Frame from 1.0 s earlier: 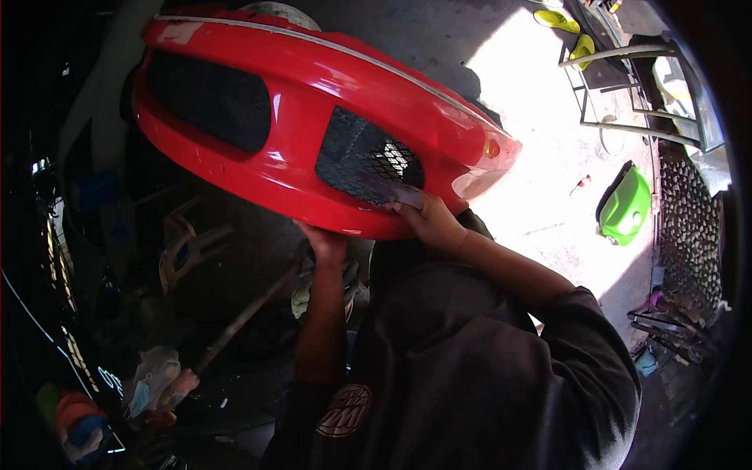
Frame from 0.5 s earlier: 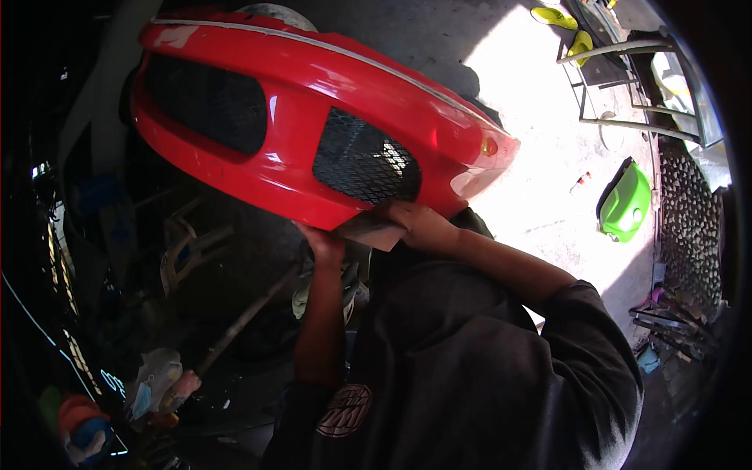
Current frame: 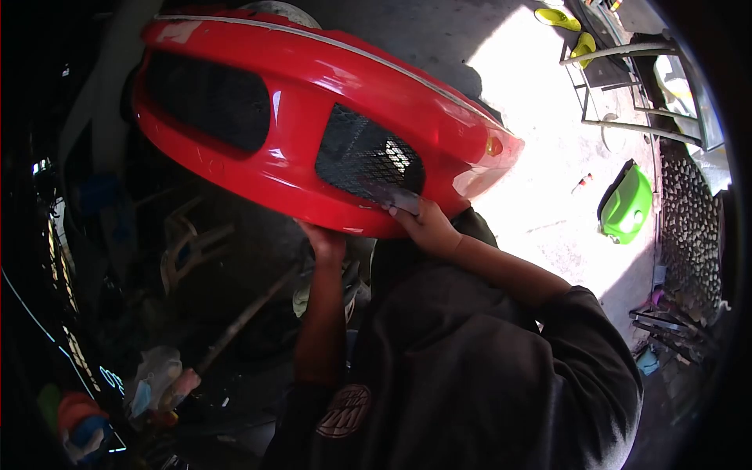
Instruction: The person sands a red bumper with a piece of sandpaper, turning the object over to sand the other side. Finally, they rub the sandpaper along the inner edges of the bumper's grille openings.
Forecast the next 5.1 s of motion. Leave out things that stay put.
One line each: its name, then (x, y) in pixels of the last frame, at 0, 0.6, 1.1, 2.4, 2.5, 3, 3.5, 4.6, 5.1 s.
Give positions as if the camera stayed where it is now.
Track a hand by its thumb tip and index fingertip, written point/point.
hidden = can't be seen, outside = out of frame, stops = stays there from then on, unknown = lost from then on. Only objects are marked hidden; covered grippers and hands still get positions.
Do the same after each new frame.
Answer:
gray sandpaper sheet: (392, 197) (377, 189) (379, 211) (379, 198) (379, 199) (379, 231) (359, 224) (378, 195) (365, 221)
right hand: (396, 217)/(390, 203) (388, 206)/(383, 198) (387, 214)/(381, 203) (388, 212)/(381, 205) (387, 212)/(380, 205) (401, 224)/(376, 211) (383, 226)/(366, 206) (384, 213)/(382, 204) (384, 223)/(376, 208)

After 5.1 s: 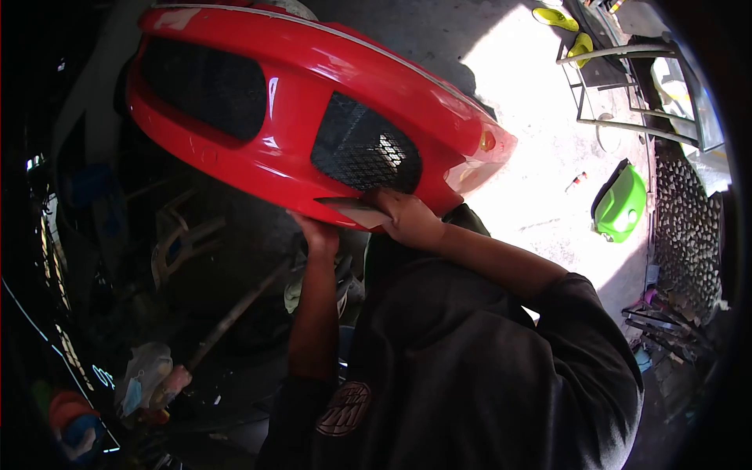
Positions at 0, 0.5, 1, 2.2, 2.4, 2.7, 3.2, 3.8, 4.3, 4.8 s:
gray sandpaper sheet: (357, 213) (384, 188) (365, 185) (369, 179) (364, 182) (373, 179) (373, 181) (376, 203) (368, 209) (362, 209)

